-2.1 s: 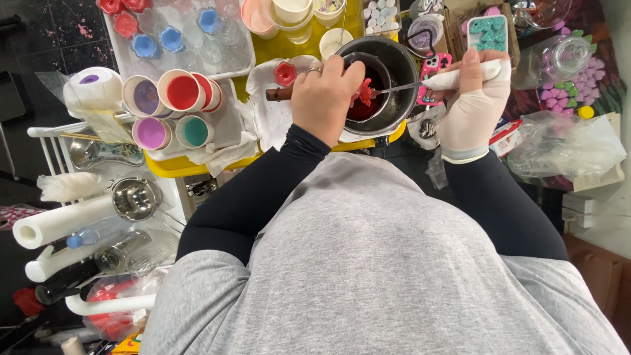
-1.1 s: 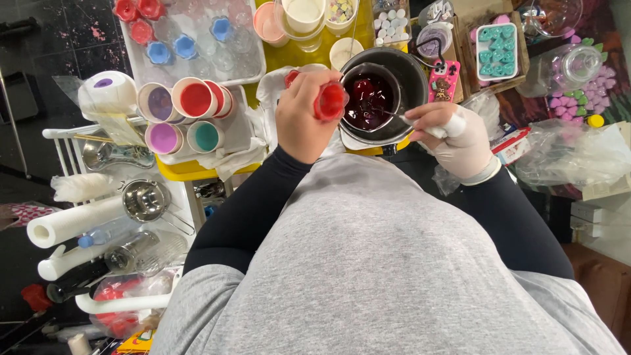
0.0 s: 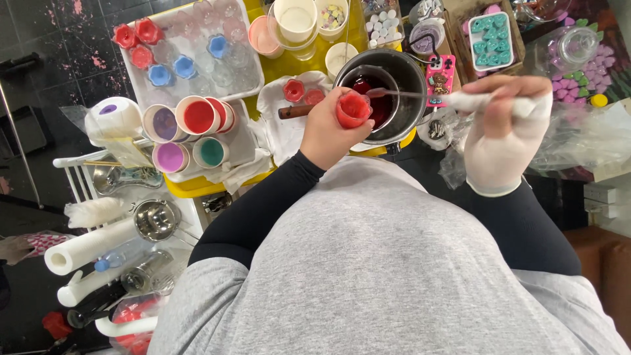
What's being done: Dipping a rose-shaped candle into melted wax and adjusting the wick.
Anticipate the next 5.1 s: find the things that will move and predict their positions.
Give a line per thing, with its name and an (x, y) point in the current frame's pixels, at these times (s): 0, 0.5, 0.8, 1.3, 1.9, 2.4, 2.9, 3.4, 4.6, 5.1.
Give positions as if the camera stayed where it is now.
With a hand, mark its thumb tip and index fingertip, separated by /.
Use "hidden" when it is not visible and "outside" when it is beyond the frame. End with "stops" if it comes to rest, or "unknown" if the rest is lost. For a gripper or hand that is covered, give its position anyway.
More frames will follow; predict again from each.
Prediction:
flower-shaped glass with red candle wax: (353, 109) (353, 117) (353, 121) (356, 134) (356, 119) (360, 123) (356, 133) (355, 117) (355, 136) (350, 132)
metal spatula with white wrapped handle: (454, 100) (412, 145) (407, 150) (403, 143) (402, 158) (410, 156) (405, 141) (408, 144) (392, 159) (405, 144)
left hand: (371, 122)/(357, 99) (375, 132)/(366, 107) (373, 138)/(367, 111) (370, 145)/(368, 121) (374, 140)/(366, 101) (383, 135)/(363, 109) (372, 143)/(357, 117) (372, 133)/(359, 90) (370, 145)/(353, 117) (371, 138)/(348, 115)
right hand: (501, 93)/(506, 88) (412, 194)/(437, 175) (402, 194)/(425, 182) (396, 170)/(422, 161) (396, 201)/(423, 187) (400, 198)/(429, 189) (401, 159)/(425, 149) (405, 184)/(432, 169) (377, 194)/(406, 189) (425, 154)/(443, 154)

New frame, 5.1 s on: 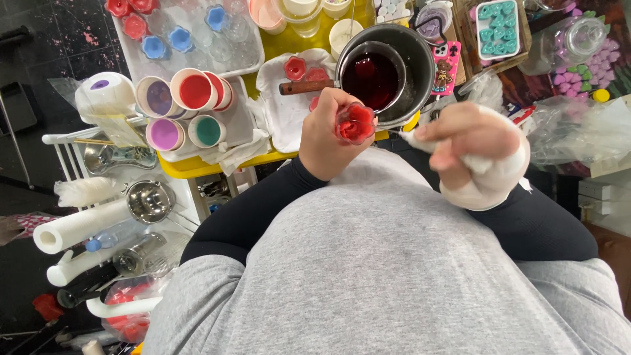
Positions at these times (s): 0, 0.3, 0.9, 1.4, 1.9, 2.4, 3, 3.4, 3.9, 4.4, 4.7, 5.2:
flower-shaped glass with red candle wax: (354, 123) (353, 116) (353, 114) (353, 117) (355, 125) (361, 105) (352, 108) (356, 110) (356, 124) (362, 99) (374, 88) (367, 79)
metal spatula with white wrapped handle: (412, 136) (416, 158) (408, 153) (401, 144) (418, 120) (404, 144) (405, 154) (407, 147) (422, 120) (429, 99) (434, 94) (445, 96)
left hand: (375, 131)/(353, 106) (374, 125)/(348, 89) (376, 121)/(352, 100) (371, 125)/(353, 101) (377, 124)/(356, 103) (377, 124)/(365, 80) (382, 114)/(361, 88) (376, 118)/(362, 93) (375, 124)/(364, 105) (370, 103)/(365, 77) (369, 77)/(377, 62) (366, 65)/(375, 51)
right hand: (432, 147)/(452, 148) (413, 210)/(447, 191) (396, 196)/(430, 189) (387, 175)/(419, 173) (444, 115)/(462, 109) (390, 185)/(417, 176) (392, 199)/(423, 193) (388, 185)/(423, 186) (441, 117)/(461, 111) (475, 75)/(473, 84) (473, 72)/(468, 78) (465, 87)/(473, 90)

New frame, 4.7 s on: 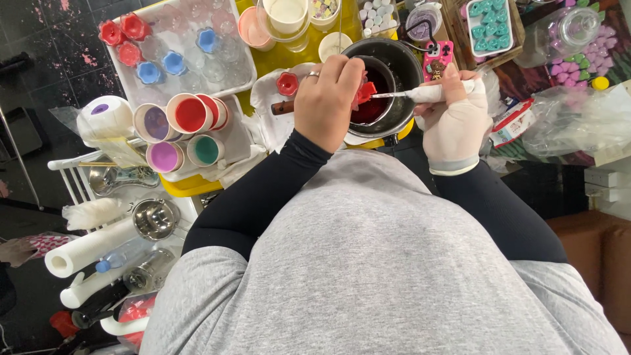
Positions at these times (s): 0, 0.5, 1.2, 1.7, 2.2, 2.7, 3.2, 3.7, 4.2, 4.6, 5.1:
flower-shaped glass with red candle wax: (359, 92) (352, 84) (331, 112) (325, 116) (324, 116) (322, 114) (322, 112) (323, 115) (325, 113) (336, 101) (354, 112)
metal spatula with white wrapped handle: (419, 94) (429, 96) (408, 114) (416, 100) (414, 103) (432, 94) (434, 93) (463, 85) (464, 80) (461, 109) (422, 134)
left hand: (354, 82)/(359, 67) (350, 70)/(357, 56) (351, 104)/(335, 88) (347, 108)/(329, 93) (346, 109)/(328, 93) (346, 110)/(327, 92) (347, 111)/(315, 91) (347, 113)/(318, 94) (349, 114)/(320, 90) (362, 111)/(338, 86) (361, 138)/(352, 86)
right hand: (456, 70)/(452, 76) (447, 86)/(456, 88) (398, 129)/(410, 124) (417, 113)/(432, 111) (420, 113)/(428, 109) (459, 87)/(471, 77) (463, 78)/(469, 74) (499, 67)/(505, 70) (507, 52)/(517, 52) (519, 115)/(534, 99) (454, 185)/(476, 148)

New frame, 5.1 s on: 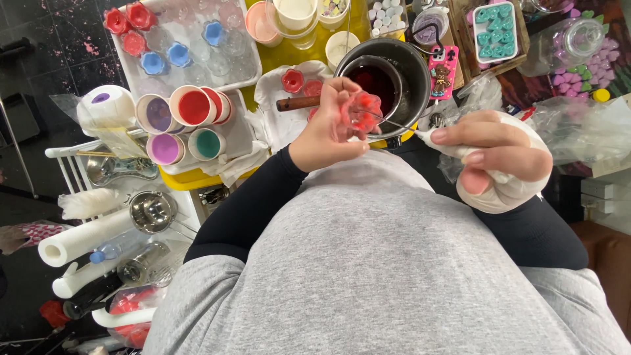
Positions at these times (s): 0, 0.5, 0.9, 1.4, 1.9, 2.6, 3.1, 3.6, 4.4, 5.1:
flower-shaped glass with red candle wax: (360, 113) (358, 112) (359, 104) (362, 101) (366, 99) (380, 85) (375, 77) (373, 79) (367, 77) (367, 78)
metal spatula with white wrapped handle: (430, 137) (417, 143) (388, 152) (398, 147) (390, 154) (407, 150) (414, 145) (404, 121) (424, 133) (416, 128)
left hand: (366, 139)/(359, 87) (335, 79)/(367, 89) (339, 61)/(367, 79) (338, 57)/(363, 75) (337, 55)/(369, 73) (359, 42)/(384, 61) (354, 36)/(377, 50) (344, 31)/(380, 43) (335, 32)/(367, 47) (326, 39)/(358, 48)
right hand: (460, 189)/(483, 154) (427, 199)/(447, 168) (378, 209)/(401, 190) (386, 201)/(410, 188) (377, 205)/(395, 198) (392, 196)/(414, 190) (403, 182)/(425, 179) (389, 171)/(413, 156) (422, 181)/(447, 164) (420, 163)/(448, 150)

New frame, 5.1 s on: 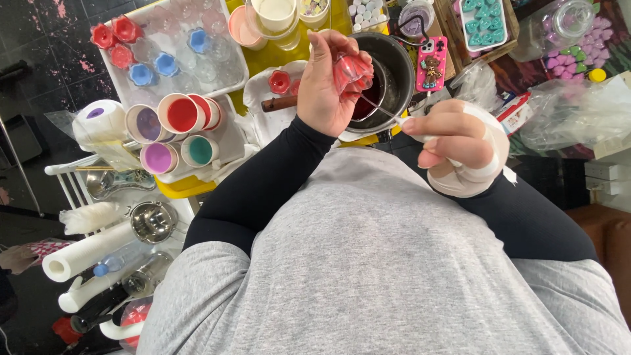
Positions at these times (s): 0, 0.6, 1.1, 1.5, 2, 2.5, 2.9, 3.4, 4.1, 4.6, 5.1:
flower-shaped glass with red candle wax: (353, 74) (356, 74) (361, 77) (358, 75) (353, 70) (352, 69) (357, 71) (346, 68) (319, 79) (313, 79) (313, 78)
metal spatula with white wrapped handle: (403, 121) (397, 125) (395, 109) (406, 127) (400, 117) (397, 102) (394, 122) (411, 120) (415, 100) (420, 102) (436, 96)
left hand: (308, 38)/(342, 44) (318, 35)/(345, 47) (327, 39)/(352, 51) (326, 37)/(349, 48) (316, 32)/(342, 43) (313, 32)/(341, 43) (330, 29)/(353, 42) (314, 23)/(341, 35) (293, 43)/(313, 44) (284, 44)/(301, 43) (286, 47)/(307, 43)
right hand: (410, 157)/(437, 142) (392, 163)/(421, 147) (388, 149)/(417, 132) (400, 171)/(431, 153) (399, 152)/(427, 137) (389, 147)/(418, 127) (386, 164)/(411, 158) (412, 144)/(435, 138) (424, 113)/(436, 109) (436, 106)/(447, 100) (464, 95)/(477, 90)

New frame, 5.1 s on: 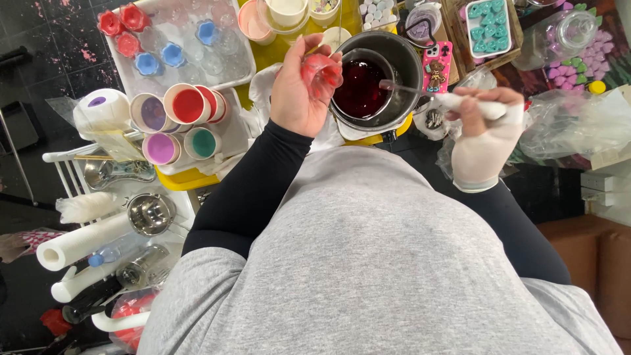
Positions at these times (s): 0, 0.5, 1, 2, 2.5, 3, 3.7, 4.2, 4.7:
flower-shaped glass with red candle wax: (321, 75) (353, 74) (375, 76) (378, 75) (377, 74) (372, 71) (364, 71) stops
metal spatula with white wrapped handle: (444, 99) (455, 102) (394, 127) (394, 128) (407, 139) (412, 145) (401, 123) (401, 109) (409, 114)
left hand: (296, 43)/(317, 40) (335, 42)/(348, 37) (362, 31)/(380, 39) (380, 39)/(383, 37) (378, 37)/(381, 36) (364, 27)/(377, 31) (333, 17)/(366, 27) stops
right hand: (471, 98)/(485, 94) (512, 111)/(525, 94) (384, 168)/(402, 165) (385, 169)/(397, 165) (396, 178)/(417, 173) (406, 185)/(424, 175) (393, 160)/(417, 155) (392, 145)/(418, 138) (403, 149)/(430, 140)

